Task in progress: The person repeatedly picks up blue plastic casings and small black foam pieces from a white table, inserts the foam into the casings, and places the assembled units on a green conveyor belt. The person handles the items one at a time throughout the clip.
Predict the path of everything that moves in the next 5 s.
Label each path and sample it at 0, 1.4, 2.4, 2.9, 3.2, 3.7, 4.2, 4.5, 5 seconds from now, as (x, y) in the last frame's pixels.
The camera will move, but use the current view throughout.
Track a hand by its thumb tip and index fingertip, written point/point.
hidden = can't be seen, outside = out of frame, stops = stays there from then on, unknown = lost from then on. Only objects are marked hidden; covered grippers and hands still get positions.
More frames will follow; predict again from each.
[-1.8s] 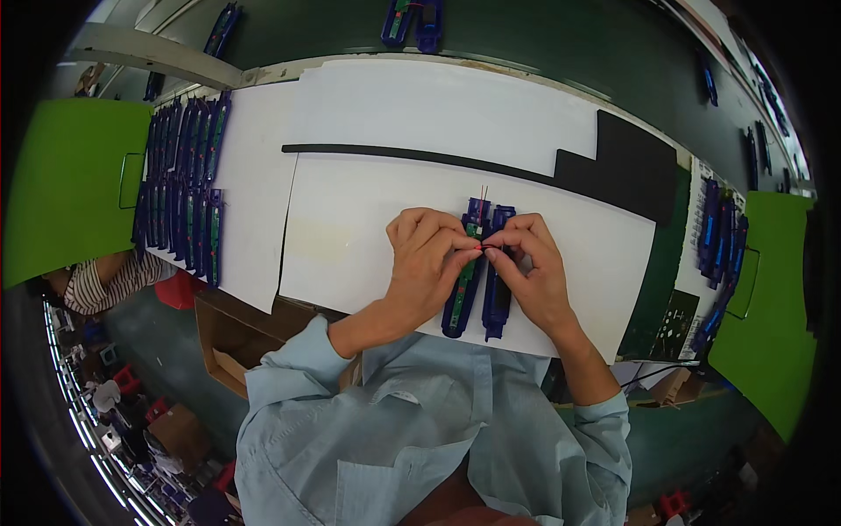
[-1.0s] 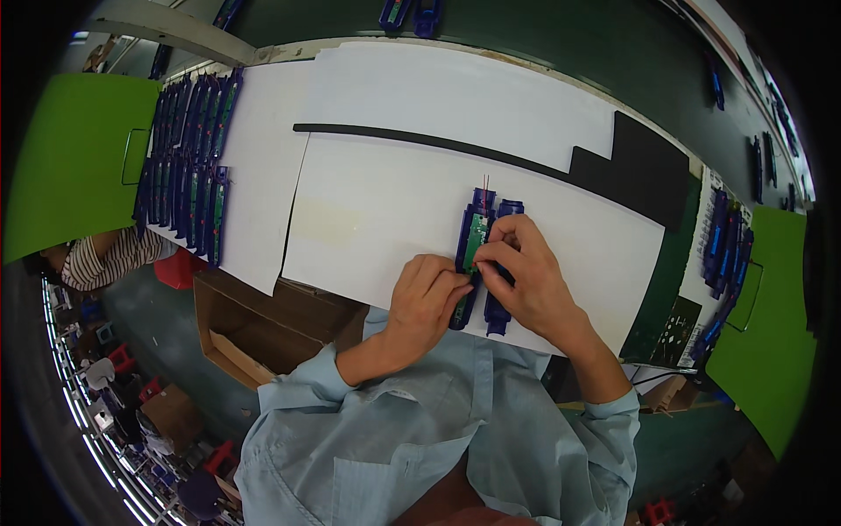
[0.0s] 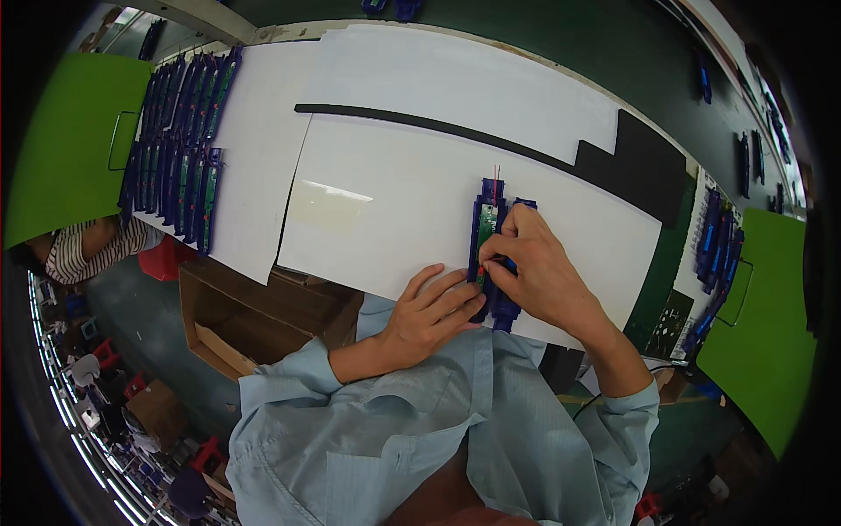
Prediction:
blue casing with green circuit board: (486, 250) (487, 242) outside stops
blue casing with battery: (513, 266) (515, 262) outside stops
blue casing with green circuit board: (744, 163) (744, 163) (744, 163) (711, 98) (527, 225) (514, 256) (504, 253) stops
blue casing with battery: (704, 82) (704, 82) (669, 48) (677, 89) (559, 202) (538, 256) stops
small black foam piece: hidden hidden hidden hidden hidden hidden (634, 164) (633, 167) (610, 276)
left hand: (470, 325)/(481, 297) (472, 326)/(480, 297) (516, 175)/(541, 160) (528, 181)/(537, 149) (514, 214)/(500, 175) (516, 210)/(544, 179) (571, 128)/(601, 127) (571, 133)/(601, 128) (529, 265)/(549, 253)
right hand: (490, 267)/(494, 261) (503, 284)/(515, 233) (662, 62)/(678, 62) (678, 125)/(690, 124) (559, 253)/(584, 207) (573, 260)/(589, 227) (585, 173)/(593, 154) (585, 170)/(591, 155) (577, 255)/(576, 246)

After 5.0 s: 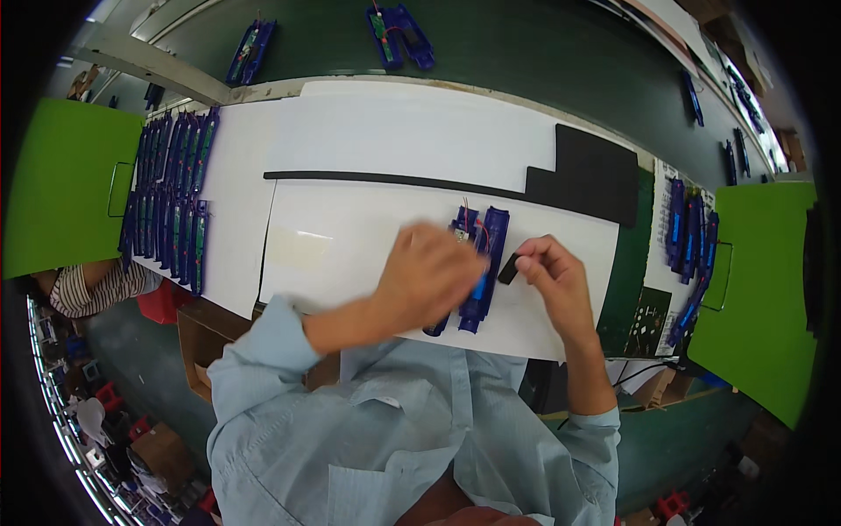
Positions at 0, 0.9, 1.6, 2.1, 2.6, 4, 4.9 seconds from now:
blue casing with green circuit board: (451, 270) (454, 264) (452, 272) (448, 264) (453, 270) (455, 268) (417, 30)
blue casing with battery: (484, 270) (487, 269) (483, 287) (479, 285) (472, 286) (470, 296) (440, 39)
small black foam piece: (510, 268) (477, 298) stops
left hand: (469, 277)/(485, 263) (463, 337)/(479, 322) (464, 268)/(463, 259) (447, 291)/(445, 277) (444, 301)/(446, 290) (446, 342)/(447, 312) (485, 137)/(501, 114)
right hand: (518, 262)/(518, 255) (492, 258)/(503, 252) (477, 272)/(480, 265) (472, 272)/(475, 267) (461, 278)/(461, 269) (462, 293)/(461, 272) (567, 55)/(585, 36)

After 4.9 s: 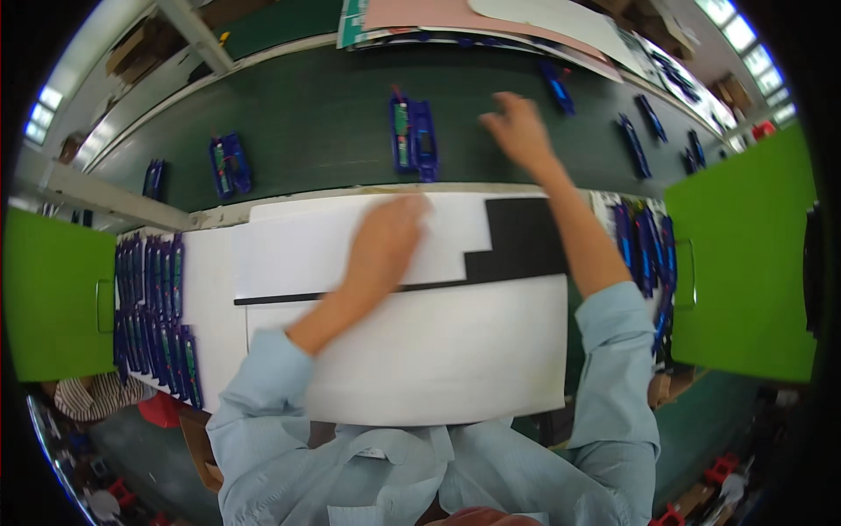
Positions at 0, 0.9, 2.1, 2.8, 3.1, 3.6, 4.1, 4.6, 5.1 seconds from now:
blue casing with green circuit board: (635, 146) (604, 128) (447, 355) (435, 353) (435, 353) (435, 353) (435, 353) (437, 345) (437, 346)
blue casing with battery: (557, 88) (613, 124) (468, 359) (466, 367) (472, 364) (472, 364) (472, 364) (472, 356) (472, 356)
small black foam piece: hidden hidden hidden hidden hidden (473, 262) (483, 272) (479, 387) (472, 387)
left hand: (417, 233)/(426, 208) (427, 314)/(438, 288) (443, 378)/(444, 343) (488, 255)/(505, 238) (465, 247)/(494, 232) (457, 246)/(484, 217) (453, 244)/(465, 223) (460, 421)/(480, 406) (461, 420)/(480, 407)
right hand: (485, 117)/(499, 91) (607, 151)/(622, 146) (447, 406)/(483, 349) (462, 357)/(473, 334) (492, 290)/(491, 267) (476, 267)/(470, 243) (493, 266)/(490, 253) (484, 372)/(481, 364) (477, 373)/(476, 364)

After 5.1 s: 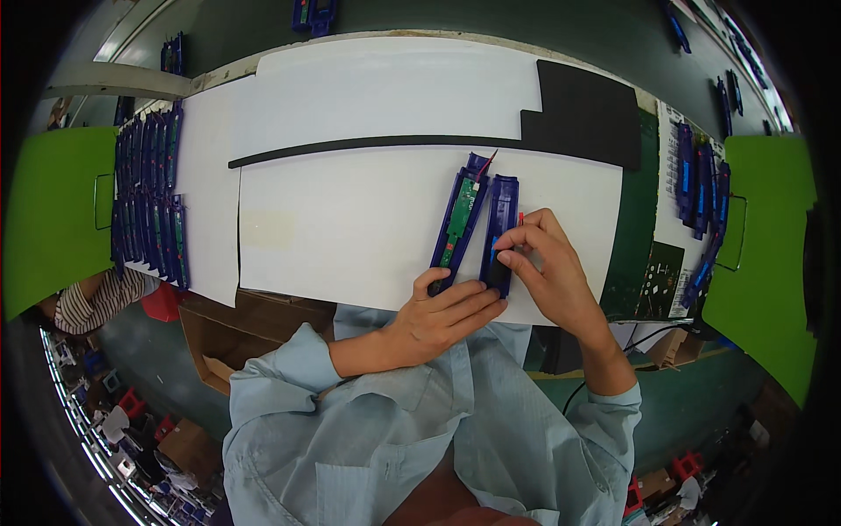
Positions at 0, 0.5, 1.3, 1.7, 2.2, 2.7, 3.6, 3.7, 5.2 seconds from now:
blue casing with green circuit board: (459, 224) (458, 224) (457, 211) (452, 224) (460, 230) (463, 231) (461, 232) (459, 232) outside
blue casing with battery: (499, 238) (500, 240) (487, 249) (477, 250) (481, 251) (481, 254) (478, 251) (477, 251) outside
blue casing with green circuit board: (724, 108) (724, 108) (724, 108) (724, 108) (724, 108) (724, 108) (724, 108) (724, 108) (663, 50)
small black foam piece: (499, 266) outside stops
left hand: (474, 317)/(499, 303) (471, 320)/(496, 305) (474, 241)/(474, 229) (436, 260)/(440, 242) (450, 261)/(455, 251) (455, 314)/(458, 285) (454, 310)/(459, 284) (454, 311)/(459, 284) (452, 171)/(470, 145)
right hand: (503, 258)/(503, 247) (509, 241)/(507, 231) (489, 241)/(488, 232) (468, 250)/(466, 241) (469, 252)/(465, 238) (468, 248)/(471, 245) (469, 256)/(462, 245) (470, 256)/(462, 239) (670, 59)/(684, 54)

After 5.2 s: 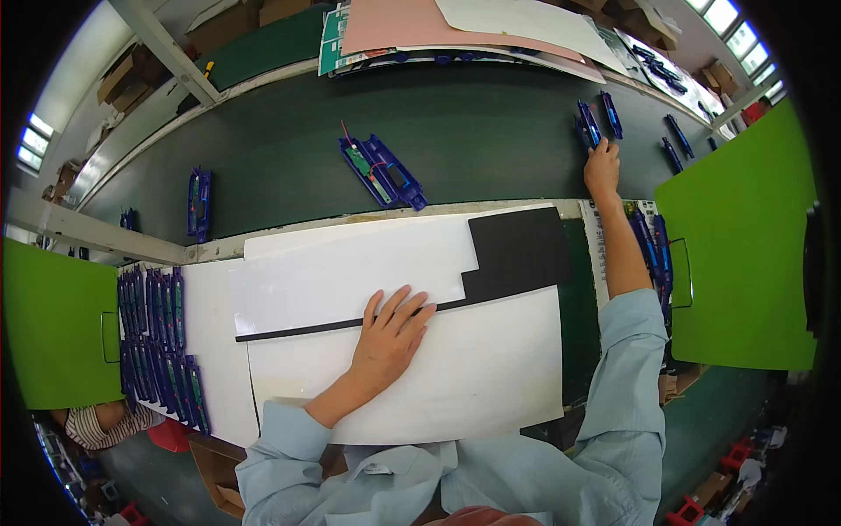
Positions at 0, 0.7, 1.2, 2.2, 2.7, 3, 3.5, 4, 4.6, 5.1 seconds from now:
blue casing with green circuit board: (585, 135) (413, 397) (419, 385) (419, 378) (419, 378) (416, 390) stops
blue casing with battery: (591, 125) (464, 348) (449, 363) (452, 363) (453, 364) (453, 371) (450, 381) (447, 389) (447, 392) (443, 402)
small black foam piece: hidden hidden (470, 285) (450, 393) (445, 394) (449, 404) stops
left hand: (420, 331)/(430, 309) (410, 368)/(388, 330) (438, 264)/(467, 247) (446, 428)/(456, 416) (451, 427)/(457, 414) (425, 393)/(442, 380) (431, 380)/(422, 375) (422, 416)/(417, 402) (426, 419)/(415, 407) (426, 422)/(414, 406)
right hand: (592, 145)/(603, 133) (461, 404)/(476, 359) (470, 286)/(470, 269) (453, 380)/(453, 372) (450, 367)/(452, 354) (440, 361)/(440, 351) (435, 372)/(434, 367) (430, 396)/(429, 388) (428, 391)/(430, 386) (434, 400)/(434, 395)

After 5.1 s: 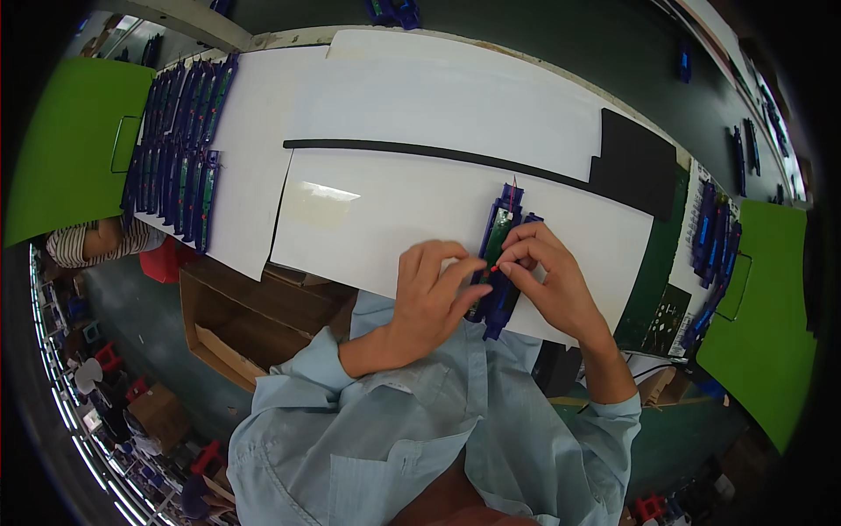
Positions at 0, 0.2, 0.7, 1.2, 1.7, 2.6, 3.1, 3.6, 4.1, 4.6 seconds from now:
blue casing with green circuit board: (494, 250) (492, 249) (494, 244) (496, 250) (496, 247) (493, 231) outside outside stops
blue casing with battery: (511, 277) (513, 282) (513, 288) (514, 280) (515, 274) (513, 274) (549, 18) (518, 5) stops
blue casing with green circuit board: (738, 160) (738, 160) (738, 160) (738, 160) (738, 160) (738, 160) (738, 160) (738, 160) (693, 82) (575, 291)
blue casing with battery: (683, 62) (683, 62) (683, 62) (683, 62) (683, 62) (683, 62) (683, 62) (656, 22) (671, 121) (546, 255)
left hand: (484, 295)/(481, 269) (490, 283)/(488, 269) (490, 291)/(488, 278) (478, 331)/(485, 305) (478, 327)/(483, 304) (463, 314)/(483, 293) (538, 55)/(544, 36) (550, 196)/(562, 183) (576, 162)/(564, 111) (496, 212)/(508, 168)
right hand: (505, 270)/(508, 264) (507, 280)/(506, 270) (503, 282)/(504, 274) (498, 272)/(501, 264) (495, 267)/(499, 262) (505, 297)/(514, 255) (561, 21)/(559, 19) (653, 60)/(667, 56) (636, 159)/(650, 153) (507, 295)/(557, 248)

